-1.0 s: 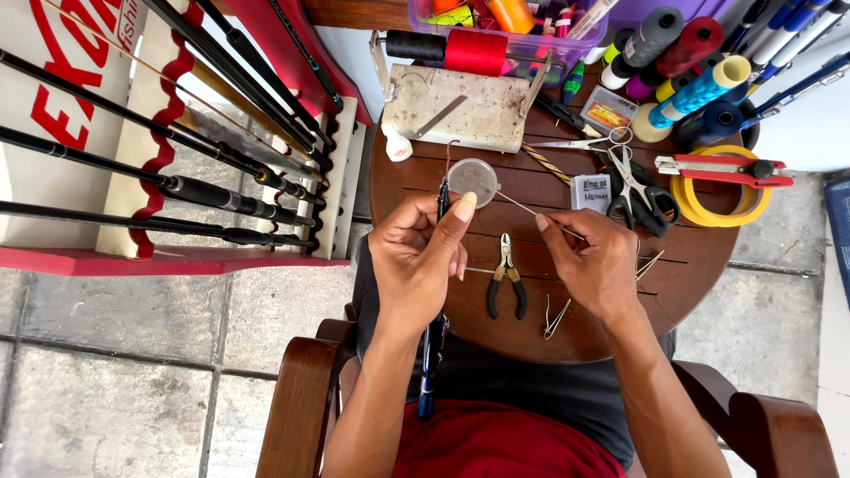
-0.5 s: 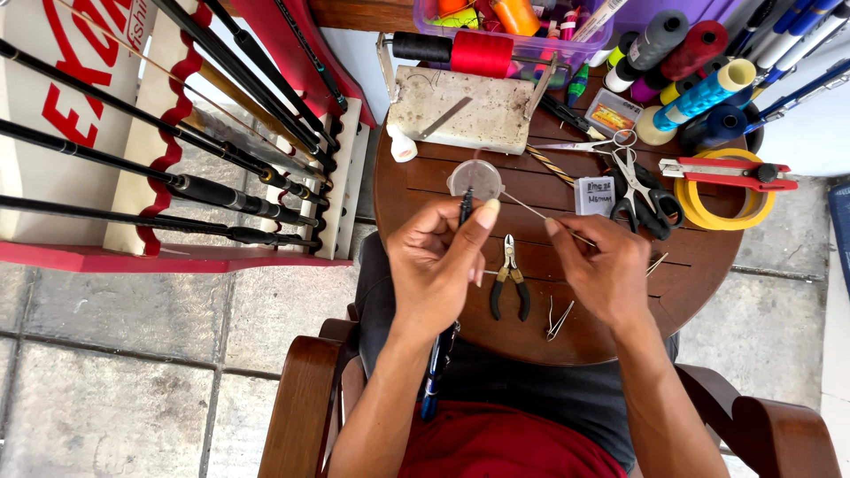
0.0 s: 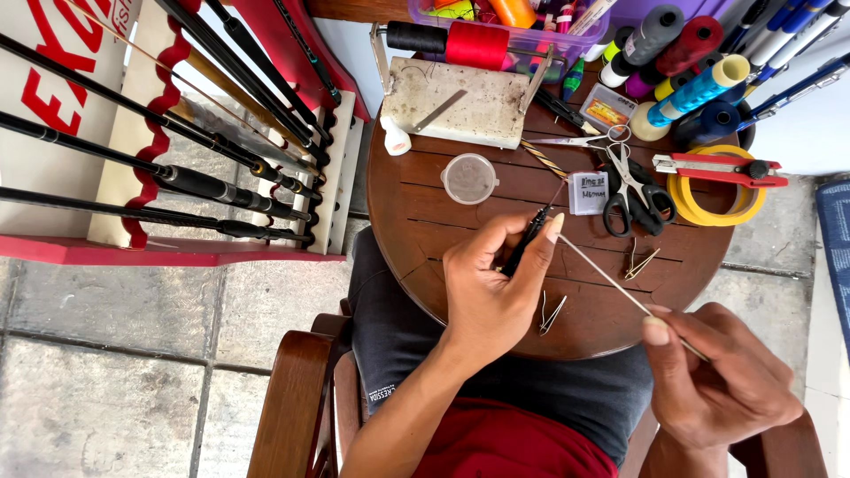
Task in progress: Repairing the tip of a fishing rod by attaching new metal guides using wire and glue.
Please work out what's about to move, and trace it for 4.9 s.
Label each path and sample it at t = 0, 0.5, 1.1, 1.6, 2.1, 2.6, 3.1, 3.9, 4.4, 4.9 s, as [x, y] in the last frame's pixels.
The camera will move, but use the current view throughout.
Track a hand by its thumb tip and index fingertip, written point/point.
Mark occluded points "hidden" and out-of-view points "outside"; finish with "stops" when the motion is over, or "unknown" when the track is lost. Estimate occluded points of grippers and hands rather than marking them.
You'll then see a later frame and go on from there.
black and blue fishing rod: [521, 250] [523, 260] [521, 262] [484, 255] [462, 239] [491, 235] [561, 255] [592, 271] [627, 274] [621, 306]
thin wooden stick: [632, 297] [621, 305] [635, 312] [610, 209] [510, 152] [511, 182] stops
gold nail clipper: [637, 264] [637, 264] [637, 264] [637, 264] [637, 264] [637, 264] [651, 261] [817, 290] [817, 322] [772, 300]
left hand: [556, 230]/[546, 238] [560, 240]/[548, 245] [557, 242]/[542, 252] [518, 234]/[516, 235] [492, 230]/[489, 226] [523, 227]/[519, 222] [594, 245]/[593, 240] [628, 268]/[624, 266] [656, 278]/[632, 249] [612, 266]/[626, 252]
right hand: [646, 315]/[665, 305] [636, 322]/[653, 314] [644, 329]/[666, 319] [640, 246]/[642, 248] [506, 181]/[508, 182] [540, 236]/[550, 227] [633, 253]/[648, 253] [829, 269]/[801, 290] [832, 298]/[806, 325] [762, 313]/[735, 303]

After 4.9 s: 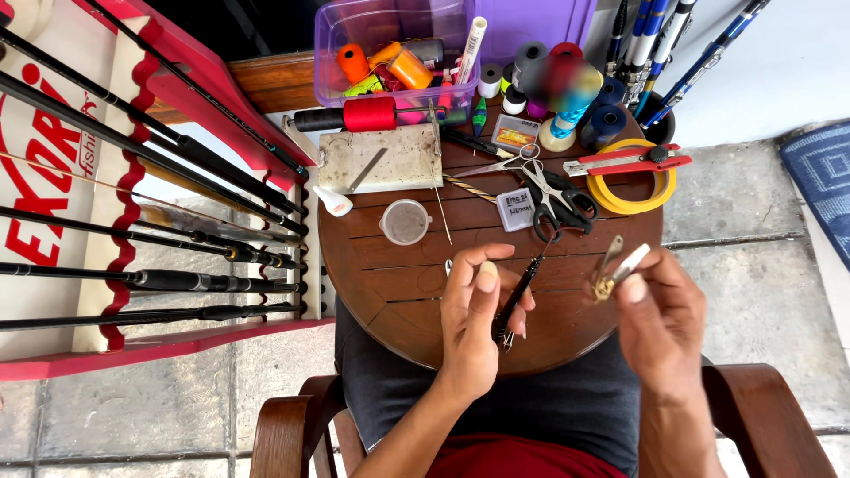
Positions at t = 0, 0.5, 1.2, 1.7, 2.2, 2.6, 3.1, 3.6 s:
black and blue fishing rod: [511, 305] [507, 304] [515, 280] [514, 284] [513, 283] [515, 283] [514, 283] [507, 285]
gold nail clipper: [615, 271] [580, 259] [608, 269] [609, 283] [638, 290] [632, 285] [641, 289] [649, 294]
left hand: [486, 272]/[512, 256] [468, 278]/[505, 256] [526, 291]/[529, 273] [521, 296]/[526, 279] [532, 294]/[517, 273] [538, 299]/[544, 286] [543, 296]/[543, 296] [541, 297]/[540, 294]
right hand: [632, 283]/[617, 280] [533, 288]/[580, 266] [558, 305]/[608, 277] [562, 326]/[613, 297] [589, 331]/[641, 302] [589, 328]/[639, 300] [601, 329]/[655, 302] [609, 333]/[666, 303]

